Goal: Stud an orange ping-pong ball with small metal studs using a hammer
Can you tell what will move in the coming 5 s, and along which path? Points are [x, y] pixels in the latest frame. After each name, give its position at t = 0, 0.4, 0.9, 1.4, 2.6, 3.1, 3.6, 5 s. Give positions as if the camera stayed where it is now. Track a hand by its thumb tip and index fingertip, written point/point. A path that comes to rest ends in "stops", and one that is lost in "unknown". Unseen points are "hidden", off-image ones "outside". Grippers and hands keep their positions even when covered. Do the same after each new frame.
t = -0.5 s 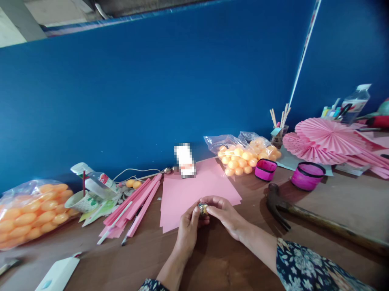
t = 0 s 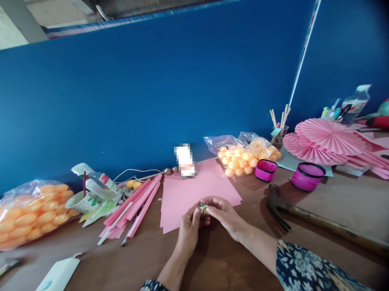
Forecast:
right hand: [206, 208]/[202, 203] [205, 209]/[203, 203] [205, 208]/[203, 203] [205, 209]/[202, 203] [203, 211]/[200, 204] [202, 216]/[199, 203] stops

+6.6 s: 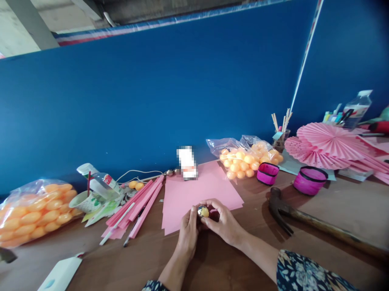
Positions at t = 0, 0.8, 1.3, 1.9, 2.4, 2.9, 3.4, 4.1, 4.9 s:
right hand: [205, 219]/[202, 204] [208, 211]/[205, 199] [206, 213]/[205, 199] stops

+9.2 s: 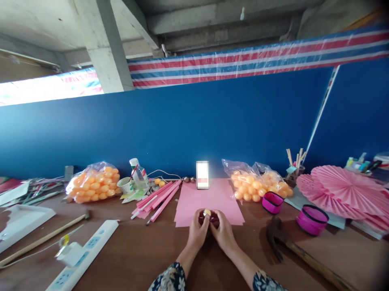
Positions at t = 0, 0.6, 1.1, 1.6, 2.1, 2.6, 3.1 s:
orange ping-pong ball with metal studs: [207, 213] [208, 214] [216, 208] [222, 214] [222, 217] [221, 220] [219, 219]
left hand: [209, 214]/[208, 210] [209, 215]/[207, 209] [218, 214]/[216, 203] [224, 220]/[222, 208] [224, 222]/[220, 213] [219, 217]/[222, 217] [219, 219]/[219, 211]
right hand: [212, 220]/[211, 212] [212, 221]/[212, 210] [226, 237]/[226, 222] unknown

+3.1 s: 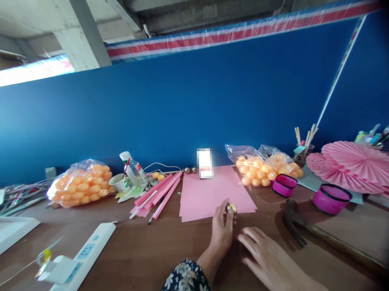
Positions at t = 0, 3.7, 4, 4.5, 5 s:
orange ping-pong ball with metal studs: [231, 209] [236, 213] [235, 215] [218, 202] [216, 202]
left hand: [232, 209]/[229, 200] [235, 209]/[235, 208] [232, 210]/[236, 209] [219, 203]/[212, 197] [217, 202]/[213, 197]

